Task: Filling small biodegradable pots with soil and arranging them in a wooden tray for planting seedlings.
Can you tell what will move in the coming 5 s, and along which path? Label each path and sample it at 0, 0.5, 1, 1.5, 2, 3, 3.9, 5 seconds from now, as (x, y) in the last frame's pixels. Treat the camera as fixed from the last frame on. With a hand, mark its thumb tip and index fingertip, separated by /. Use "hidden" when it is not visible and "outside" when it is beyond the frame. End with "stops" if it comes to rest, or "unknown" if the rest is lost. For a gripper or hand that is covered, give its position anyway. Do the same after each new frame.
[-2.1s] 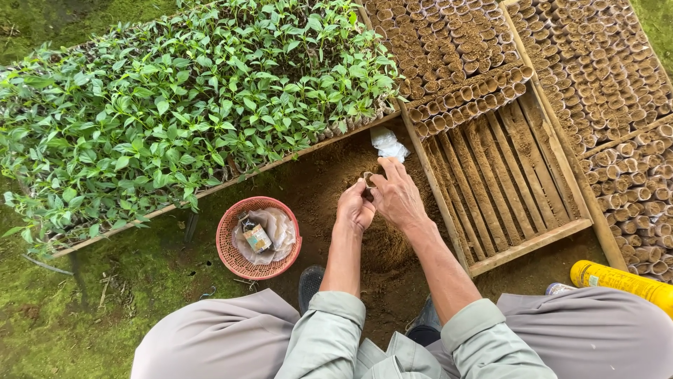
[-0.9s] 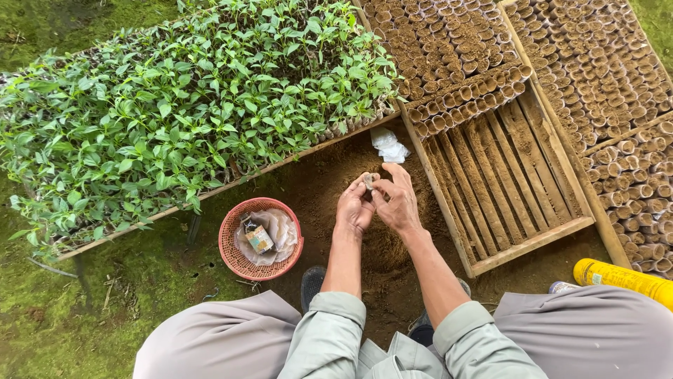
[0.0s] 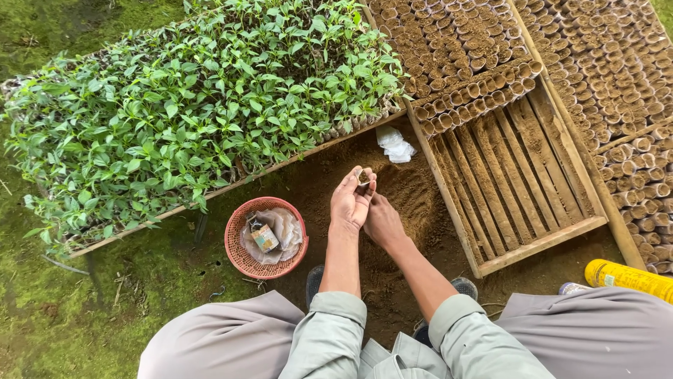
right hand: (368, 217)/(366, 199) (386, 192)/(386, 185) (386, 173)/(382, 167) (388, 173)/(383, 167) (387, 180)/(380, 167) (370, 191)/(368, 188) (382, 171)/(381, 168) (378, 172)/(385, 166)

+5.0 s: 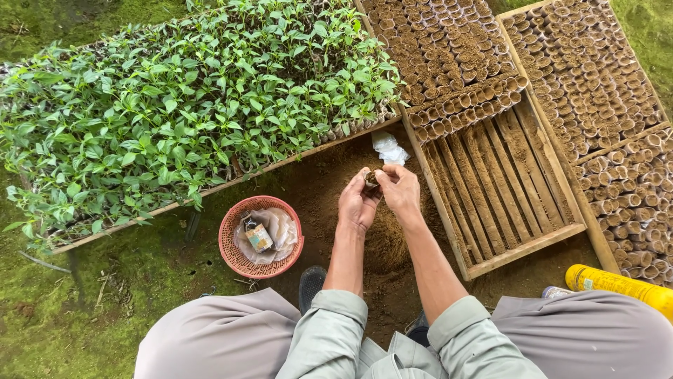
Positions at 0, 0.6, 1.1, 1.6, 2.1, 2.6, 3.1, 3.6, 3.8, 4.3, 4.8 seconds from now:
small soil-filled seedling pot: (372, 180) (364, 181) (367, 177) (372, 179) (375, 179) (374, 181) (378, 180) (389, 180) (418, 175) (524, 117) (518, 99)
left hand: (359, 176)/(364, 168) (354, 179)/(358, 172) (356, 175)/(355, 162) (359, 174)/(363, 165) (362, 173)/(367, 163) (365, 177)/(368, 167) (366, 177)/(370, 167) (375, 173)/(383, 166) (412, 164)/(406, 163) (530, 126)/(510, 125) (536, 110)/(512, 117)
right hand: (377, 174)/(383, 169) (377, 200)/(376, 196) (378, 215)/(373, 212) (376, 174)/(373, 168) (376, 173)/(381, 166) (373, 175)/(377, 171) (374, 178)/(385, 174) (400, 175)/(404, 171) (427, 169)/(429, 166) (525, 116)/(523, 113) (519, 95)/(518, 93)

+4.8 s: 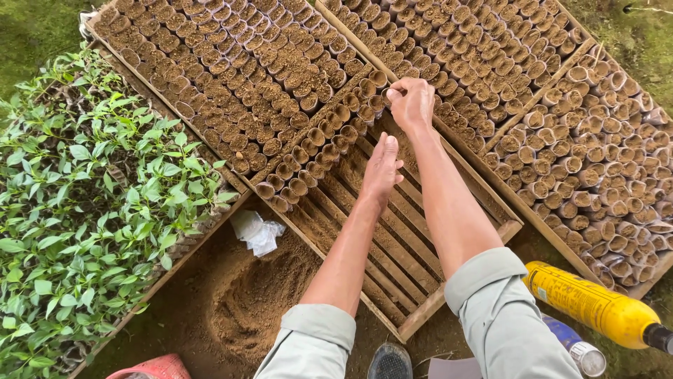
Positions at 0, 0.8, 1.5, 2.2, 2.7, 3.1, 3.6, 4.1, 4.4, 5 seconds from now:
small white seedling pot sleeve: hidden hidden hidden (252, 256) (258, 290) (253, 300) (259, 313) (260, 309) (263, 304) (266, 306)
left hand: (392, 136)/(384, 134) (341, 217)/(341, 212) (239, 311)/(242, 302) (247, 299)/(248, 290) (254, 296)/(257, 294) (257, 304)/(254, 307) (260, 318)/(260, 317) (253, 313)/(255, 310) (262, 312)/(262, 310) (262, 314)/(260, 310)
right hand: (392, 92)/(389, 89) (371, 158)/(372, 158) (255, 231)/(267, 223) (257, 261)/(254, 258) (272, 297)/(272, 298) (257, 305)/(261, 304) (257, 320)/(257, 323) (264, 314)/(265, 314) (266, 308)/(269, 306) (273, 305)/(269, 304)

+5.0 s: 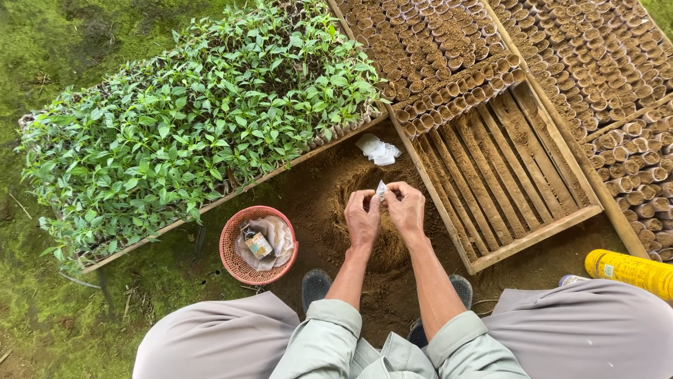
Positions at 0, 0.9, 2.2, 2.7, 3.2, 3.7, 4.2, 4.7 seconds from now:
small white seedling pot sleeve: (381, 191) (372, 194) (358, 189) (362, 189) (369, 192) (374, 192) stops
left hand: (376, 196)/(375, 193) (370, 197)/(371, 198) (352, 191)/(353, 189) (364, 191)/(367, 192) (368, 193)/(372, 193) (373, 194)/(374, 193) (364, 194)/(369, 196) (369, 191)/(371, 186)
right hand: (387, 192)/(384, 190) (375, 196)/(375, 195) (367, 198)/(366, 194) (377, 192)/(375, 184) (379, 192)/(377, 185) (379, 195)/(383, 189) (378, 199)/(381, 186) (381, 195)/(384, 191)

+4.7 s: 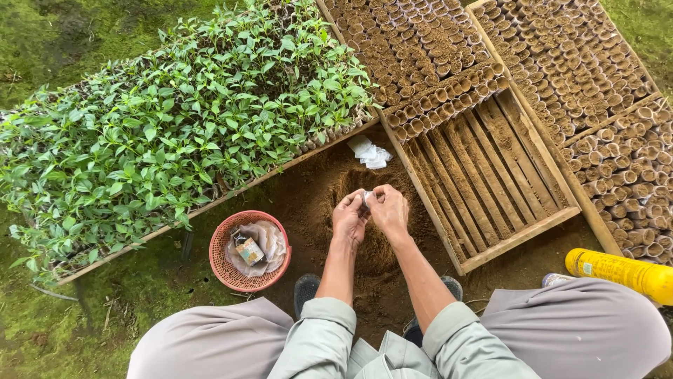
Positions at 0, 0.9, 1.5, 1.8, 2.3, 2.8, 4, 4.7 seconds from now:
small white seedling pot sleeve: (365, 199) (362, 203) (351, 194) (351, 194) (358, 195) (359, 195) (365, 198) (361, 194)
left hand: (358, 195)/(359, 190) (354, 197)/(356, 193) (342, 188)/(348, 184) (342, 189)/(347, 185) (346, 189)/(350, 185) (349, 189)/(354, 186) (357, 195)/(358, 195) (352, 190)/(359, 187)
right hand: (370, 198)/(372, 195) (371, 193)/(368, 188) (361, 231)/(362, 224) (373, 208)/(374, 203) (369, 190)/(366, 182) (371, 189)/(365, 185) (366, 200)/(365, 198) (370, 196)/(367, 188)

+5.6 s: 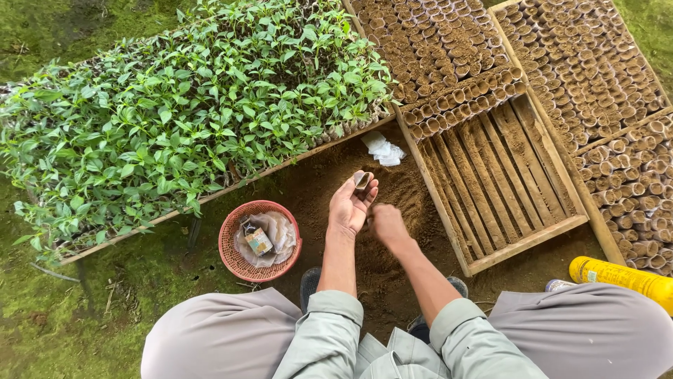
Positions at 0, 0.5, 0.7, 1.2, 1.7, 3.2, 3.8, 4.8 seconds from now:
right hand: (371, 222)/(375, 220) (388, 178)/(387, 173) (380, 173)/(379, 167) (374, 176)/(372, 171) (373, 178)/(370, 173) (370, 195)/(370, 188) (370, 215)/(367, 204) (381, 183)/(379, 177)

